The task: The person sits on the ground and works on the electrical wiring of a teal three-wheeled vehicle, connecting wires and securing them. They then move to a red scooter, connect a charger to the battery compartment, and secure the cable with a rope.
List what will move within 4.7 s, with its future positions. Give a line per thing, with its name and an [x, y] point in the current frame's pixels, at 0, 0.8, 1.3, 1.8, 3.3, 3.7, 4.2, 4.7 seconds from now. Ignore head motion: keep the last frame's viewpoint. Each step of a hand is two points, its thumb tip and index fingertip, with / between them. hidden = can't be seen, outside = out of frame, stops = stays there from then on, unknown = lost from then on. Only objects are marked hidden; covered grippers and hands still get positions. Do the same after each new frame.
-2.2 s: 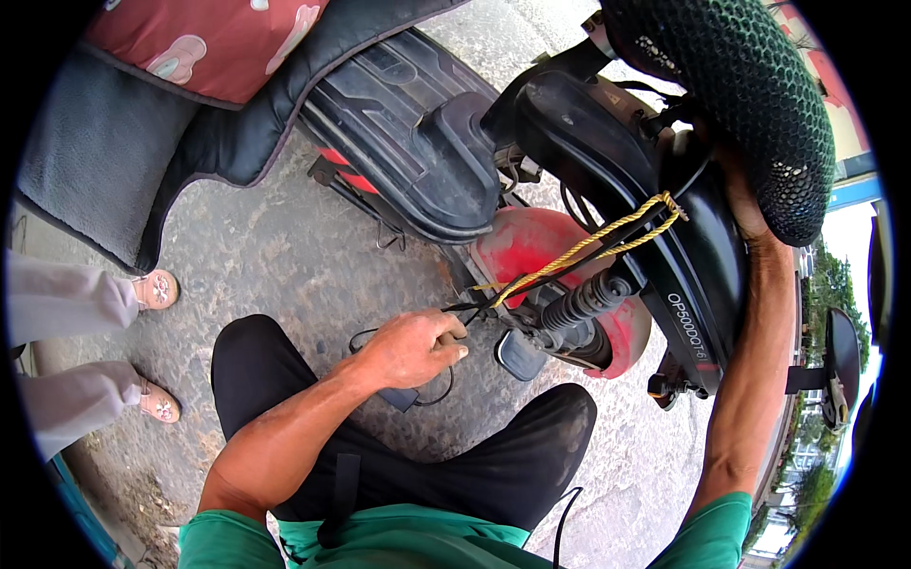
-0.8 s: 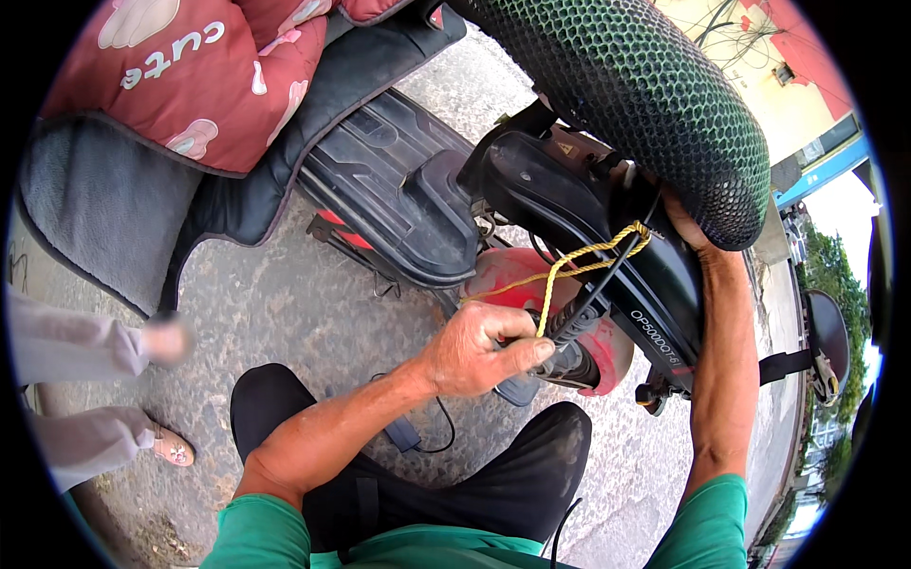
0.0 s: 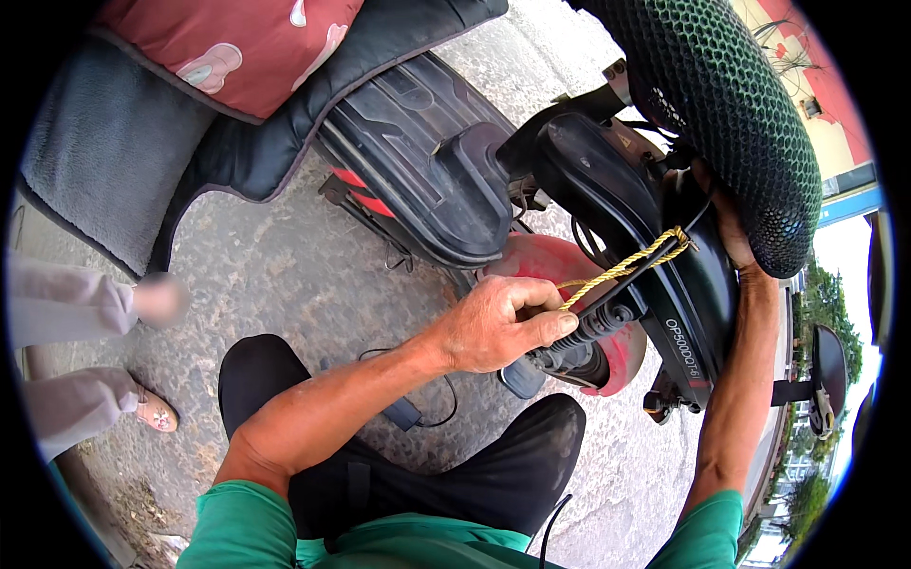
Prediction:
yellow twisted rope: [619, 267] [602, 259] [606, 267] [632, 241] [590, 237] [589, 239] [620, 252] [620, 252]
black charger cable: [587, 309] [477, 343] [482, 345] [496, 325] stops
left hand: [569, 325]/[555, 333] [560, 304]/[543, 315] [553, 315]/[542, 314] [511, 252]/[524, 261] [413, 198]/[421, 204] [424, 209]/[428, 211] [425, 213]/[427, 212] [429, 223]/[432, 225]
right hand: [696, 174]/[701, 155] [674, 192]/[672, 167] [683, 192]/[684, 169] [676, 184]/[674, 164] [682, 165]/[672, 157] [685, 164]/[675, 156] [679, 172]/[670, 163] [680, 175]/[668, 166]

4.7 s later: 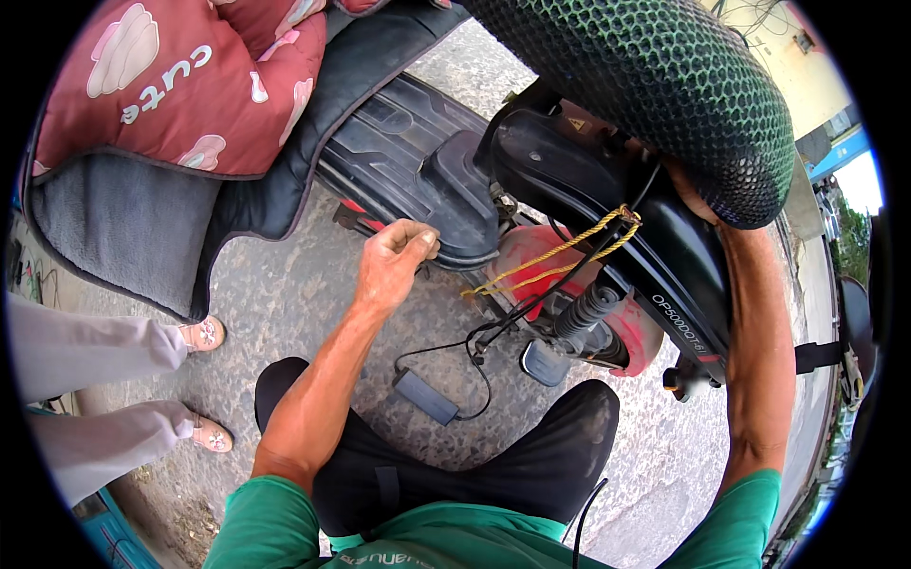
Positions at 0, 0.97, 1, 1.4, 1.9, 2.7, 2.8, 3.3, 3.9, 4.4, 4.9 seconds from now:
left hand: [428, 235]/[434, 236] [452, 248]/[456, 252] [452, 249]/[456, 253] [456, 255]/[460, 257] [464, 253]/[469, 256] [462, 256]/[467, 258] [462, 257]/[466, 260] [468, 258]/[473, 260] [545, 295]/[558, 260] [562, 315]/[579, 245] [626, 351]/[618, 216]
right hand: [661, 145]/[649, 138] [658, 153]/[653, 141] [658, 153]/[653, 140] [662, 157]/[657, 140] [666, 163]/[664, 139] [658, 167]/[657, 142] [656, 163]/[656, 141] [663, 168]/[666, 142] [672, 166]/[672, 143] [674, 164]/[677, 139] [673, 159]/[666, 141]

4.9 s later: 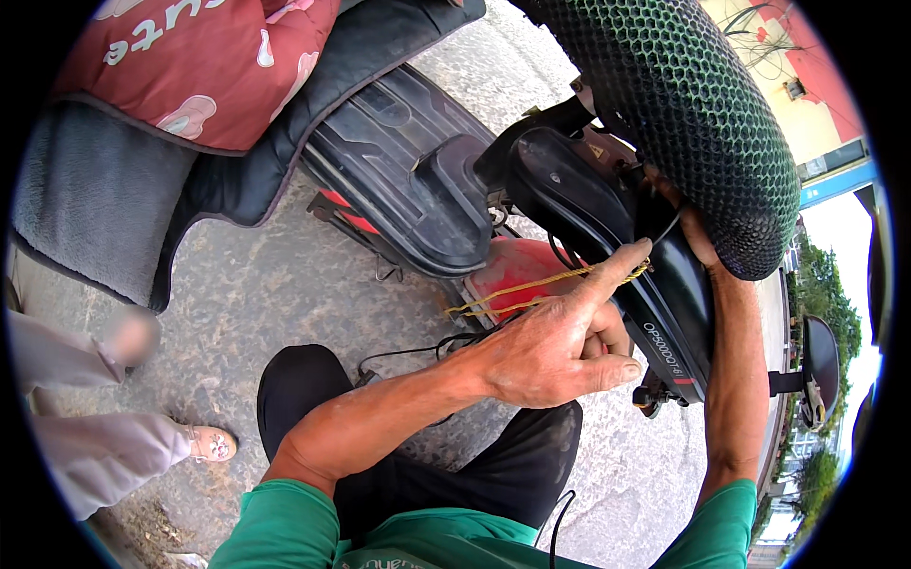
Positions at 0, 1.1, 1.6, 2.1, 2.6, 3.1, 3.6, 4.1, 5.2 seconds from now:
left hand: [629, 378]/[626, 248] [641, 345]/[662, 269] [625, 357]/[651, 289] [614, 357]/[642, 315] [596, 343]/[618, 306] [533, 283]/[535, 247] [580, 370]/[593, 253] [590, 413]/[616, 282] [583, 323]/[591, 239]
right hand: [669, 193]/[664, 175] [671, 202]/[673, 180] [664, 201]/[666, 178] [664, 199]/[664, 176] [648, 185]/[655, 162] [646, 177]/[642, 156] [656, 184]/[644, 168] [652, 190]/[653, 167] [670, 177]/[664, 161]

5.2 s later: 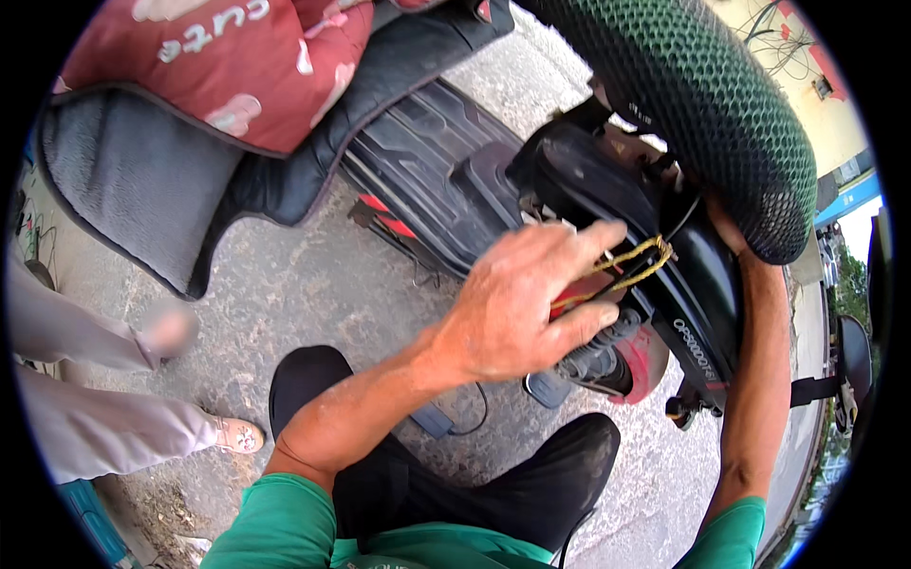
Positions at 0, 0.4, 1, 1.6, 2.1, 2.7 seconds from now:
left hand: [606, 311]/[611, 227] [684, 236]/[665, 168] [693, 216]/[670, 172] [694, 217]/[672, 168] [689, 215]/[668, 169] [669, 195]/[655, 162]
right hand: [696, 174]/[690, 159] [697, 159]/[691, 139] [690, 157]/[684, 137] [688, 162]/[676, 143] stops

